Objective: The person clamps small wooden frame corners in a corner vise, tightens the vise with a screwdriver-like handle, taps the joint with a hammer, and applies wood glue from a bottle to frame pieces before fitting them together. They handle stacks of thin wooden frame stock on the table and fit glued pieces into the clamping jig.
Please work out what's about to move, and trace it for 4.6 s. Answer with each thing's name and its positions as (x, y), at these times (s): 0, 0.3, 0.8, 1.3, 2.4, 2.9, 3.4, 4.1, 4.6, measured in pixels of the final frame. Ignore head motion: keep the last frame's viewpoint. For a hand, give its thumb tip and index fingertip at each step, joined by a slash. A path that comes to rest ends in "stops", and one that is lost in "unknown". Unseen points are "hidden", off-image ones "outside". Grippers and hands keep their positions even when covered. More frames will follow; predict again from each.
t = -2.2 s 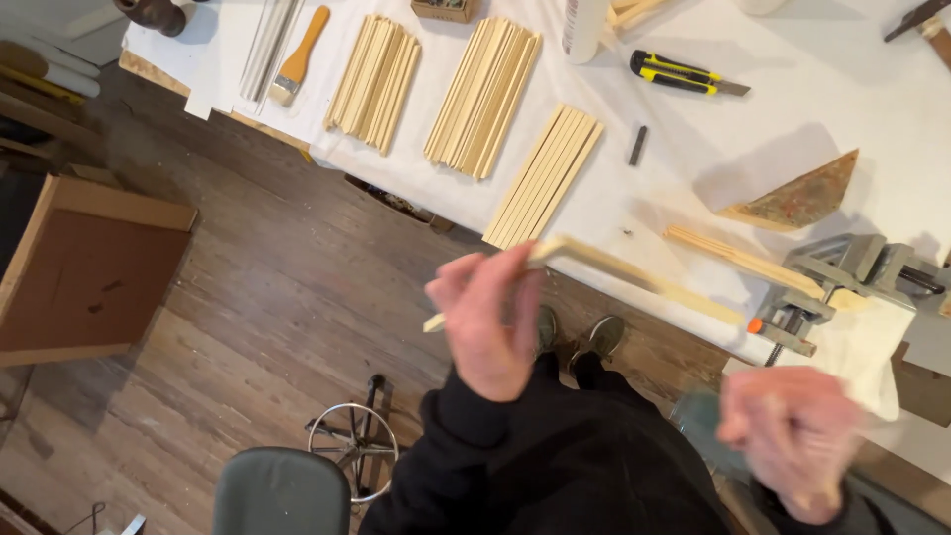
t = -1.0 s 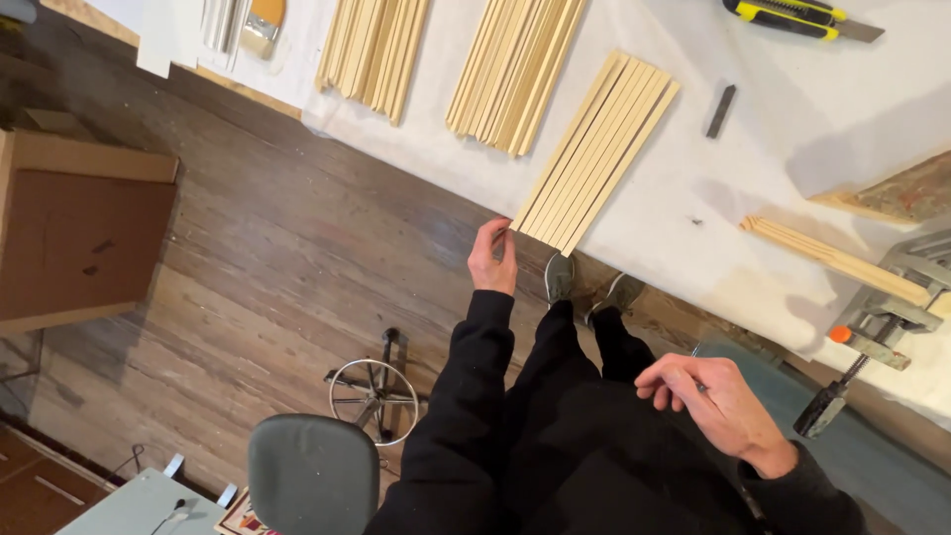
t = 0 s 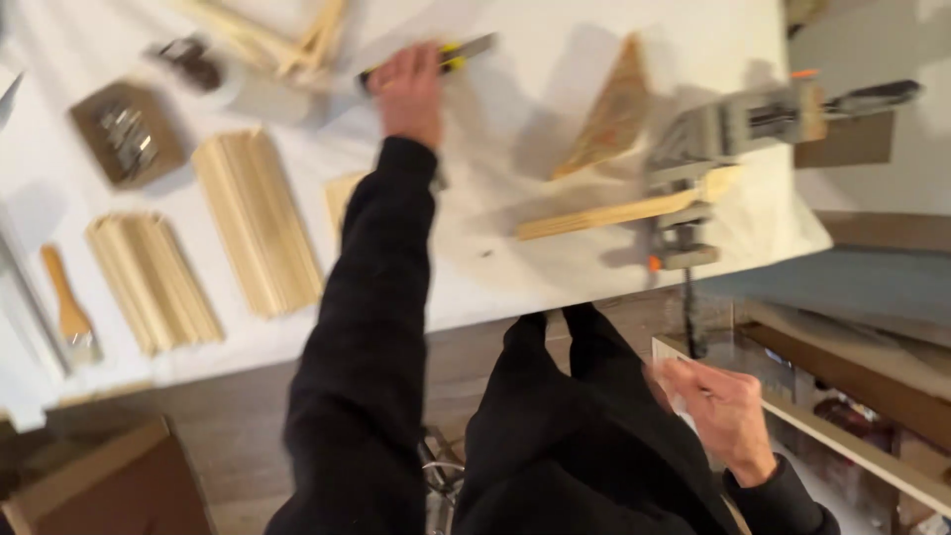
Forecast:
yellow and black utility knife: (434, 59) (477, 58) (801, 294) (820, 285) (800, 246) (809, 231) (795, 235) (810, 232) (812, 231)
left hand: (431, 74)/(432, 42) (484, 96)/(456, 32) (817, 290)/(796, 277) (819, 269)/(785, 252) (693, 222)/(701, 188) stops
right hand: (673, 370)/(664, 362) (756, 332)/(760, 341) (865, 269)/(872, 230) (790, 271)/(784, 226) (769, 232)/(759, 194) (775, 212)/(776, 181) (771, 226)/(759, 188) (770, 210)/(777, 181) (772, 211)/(776, 180)

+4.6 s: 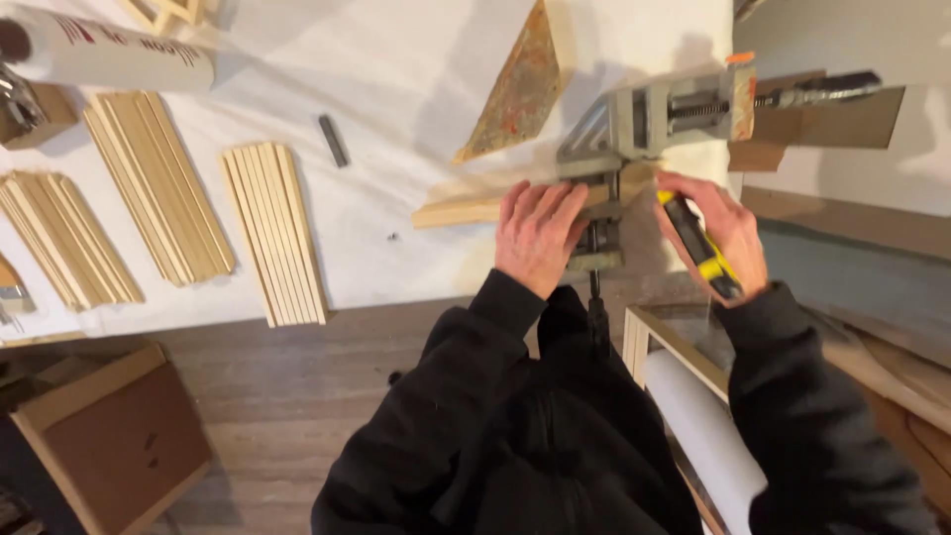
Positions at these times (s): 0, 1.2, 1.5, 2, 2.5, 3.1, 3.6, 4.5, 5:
yellow and black utility knife: (695, 239) (768, 277) (738, 319) (507, 216) (313, 34) (219, 60) stops
thin wooden strip: (248, 238) (248, 238) (248, 238) (248, 238) (248, 238) (248, 238) (286, 215) (238, 229) (241, 232)
left hand: (579, 221)/(582, 187) (630, 283)/(612, 235) (612, 319)/(608, 312) (253, 393)/(282, 386) (267, 391)/(279, 395) (264, 357)/(262, 341) (303, 319)/(298, 308) (294, 293)/(239, 273) (286, 285)/(254, 265)
right hand: (663, 211)/(667, 177) (715, 271)/(705, 242) (682, 312)/(671, 281) (485, 228)/(492, 212) (356, 57)/(322, 19) (426, 241)/(425, 227) (340, 347)/(341, 337) (318, 289)/(323, 251) (299, 283)/(299, 241)

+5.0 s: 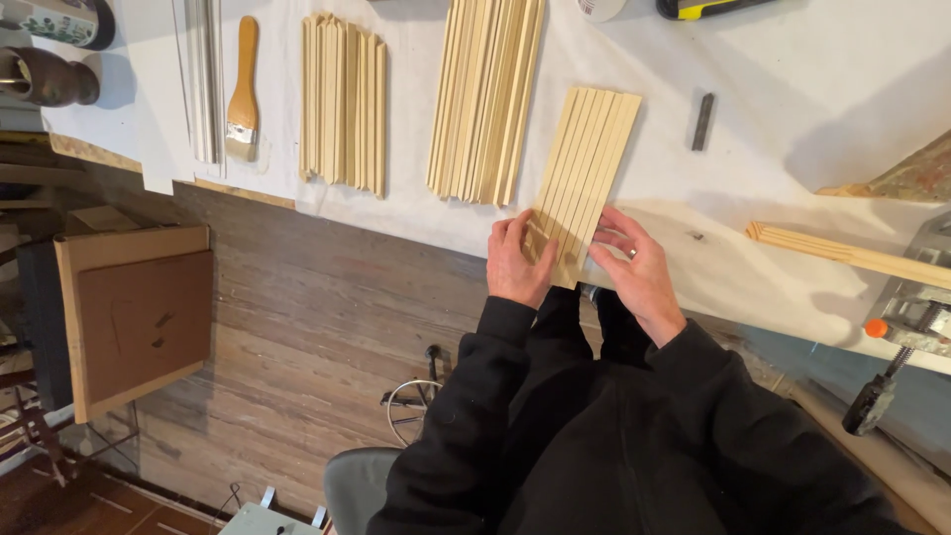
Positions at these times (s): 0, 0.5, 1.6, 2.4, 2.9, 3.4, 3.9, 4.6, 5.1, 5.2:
left hand: (555, 242)/(528, 210) (532, 279)/(509, 218) (538, 286)/(540, 217) (672, 272)/(677, 262) (469, 197)/(463, 188) (437, 89)/(431, 80) (630, 386)/(674, 356) (729, 411)/(754, 423) outside outside
right hand: (592, 247)/(601, 205) (577, 303)/(601, 240) (566, 299)/(587, 237) (707, 337)/(709, 327) (715, 359)/(710, 345) (636, 341)/(632, 315) (700, 405)/(624, 346) outside outside outside

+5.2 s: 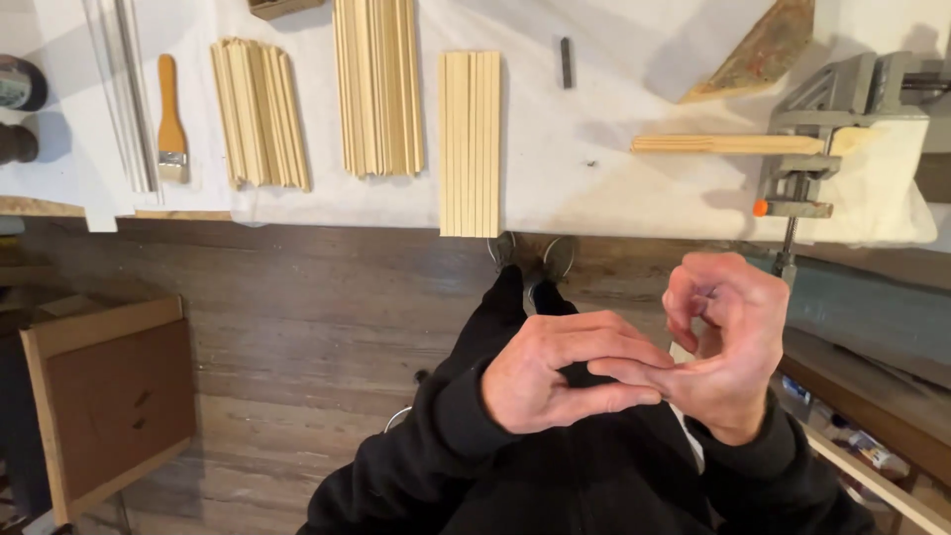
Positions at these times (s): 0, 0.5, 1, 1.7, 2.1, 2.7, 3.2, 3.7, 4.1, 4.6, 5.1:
short thin wooden strip: hidden hidden hidden hidden hidden hidden hidden (283, 110) (316, 112) (450, 143) (509, 196)
left hand: (643, 402)/(656, 368) (658, 373)/(657, 349) (630, 381)/(652, 357) (637, 431)/(647, 397) (612, 428)/(648, 385) (572, 384)/(542, 346) (420, 286)/(420, 284) (316, 146)/(307, 150) (324, 162)/(312, 175) (358, 110)/(354, 110) (363, 75)/(359, 79)
right hand: (603, 366)/(685, 274) (641, 353)/(707, 311) (622, 356)/(679, 333) (614, 400)/(663, 275) (599, 401)/(605, 275) (601, 365)/(612, 271) (626, 307)/(602, 299) (512, 257)/(503, 245) (378, 189)/(382, 174) (465, 203)/(478, 185) (530, 245)/(539, 230)

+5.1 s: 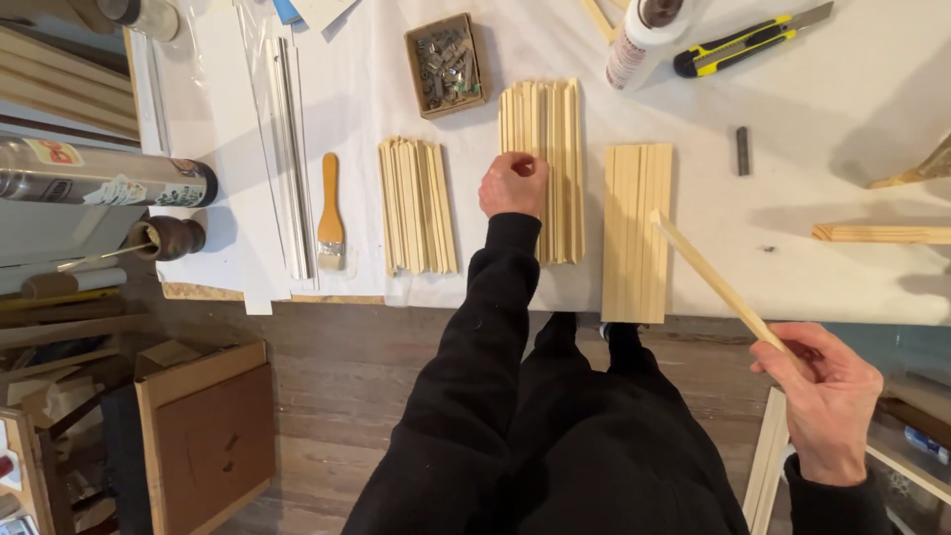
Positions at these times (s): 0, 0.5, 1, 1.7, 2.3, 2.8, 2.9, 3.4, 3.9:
short thin wooden strip: (727, 293) (775, 333) (756, 341) (754, 381) (768, 368) (743, 375) stops
thin wooden strip: (520, 171) (604, 193) (698, 307) (729, 381) (749, 367) (720, 375) stops
left hand: (536, 160)/(530, 162) (598, 236)/(583, 213) (656, 323)/(664, 299) (685, 451)/(708, 444) (781, 391)/(784, 323) (760, 379)/(786, 335) (767, 377)/(785, 341) (767, 377)/(804, 357) (760, 374)/(795, 353)
right hand: (763, 349)/(771, 332) (813, 323)/(819, 311) (785, 316)/(789, 295) (765, 325)/(750, 305) (781, 343)/(785, 321) (805, 346)/(822, 314) (805, 349)/(822, 317) (804, 355)/(825, 324) (796, 355)/(816, 326)

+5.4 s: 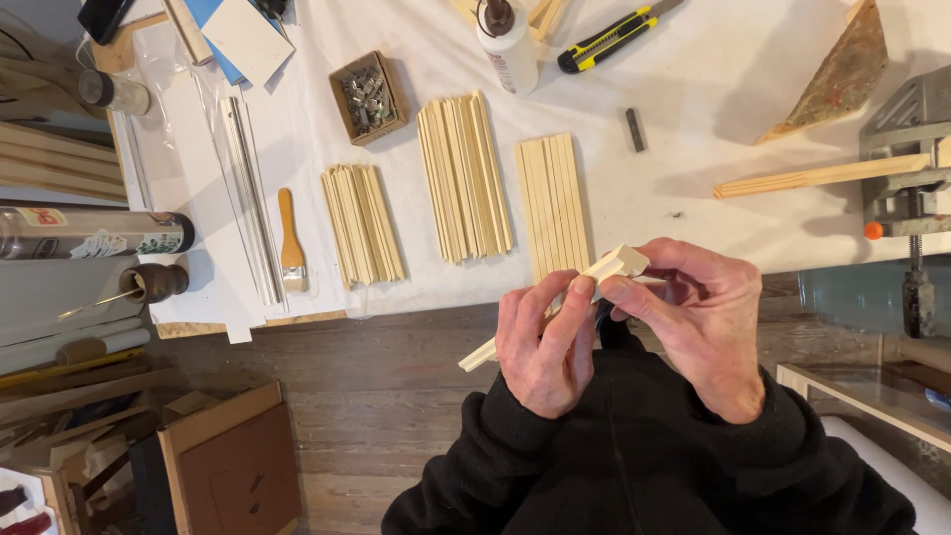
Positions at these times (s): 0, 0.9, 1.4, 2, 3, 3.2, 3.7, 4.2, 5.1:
short thin wooden strip: (568, 305) (558, 304) (558, 306) (556, 308) (489, 296) (470, 292) (445, 293) (463, 298) (445, 319)
thin wooden strip: (550, 308) (539, 308) (539, 311) (537, 313) (469, 302) (453, 300) (429, 299) (443, 303) (430, 319)
left hand: (588, 301)/(584, 274) (578, 302)/(570, 276) (579, 305)/(571, 279) (587, 300)/(569, 264) (516, 284)/(493, 253) (498, 281)/(472, 248) (486, 277)/(458, 241) (494, 287)/(465, 251) (481, 294)/(453, 267)
right hand: (612, 286)/(615, 261) (609, 279)/(620, 245) (609, 279)/(621, 247) (606, 281)/(619, 252) (535, 266)/(541, 236) (513, 261)/(521, 237) (495, 261)/(502, 232) (511, 269)/(534, 229) (576, 147)/(553, 145)

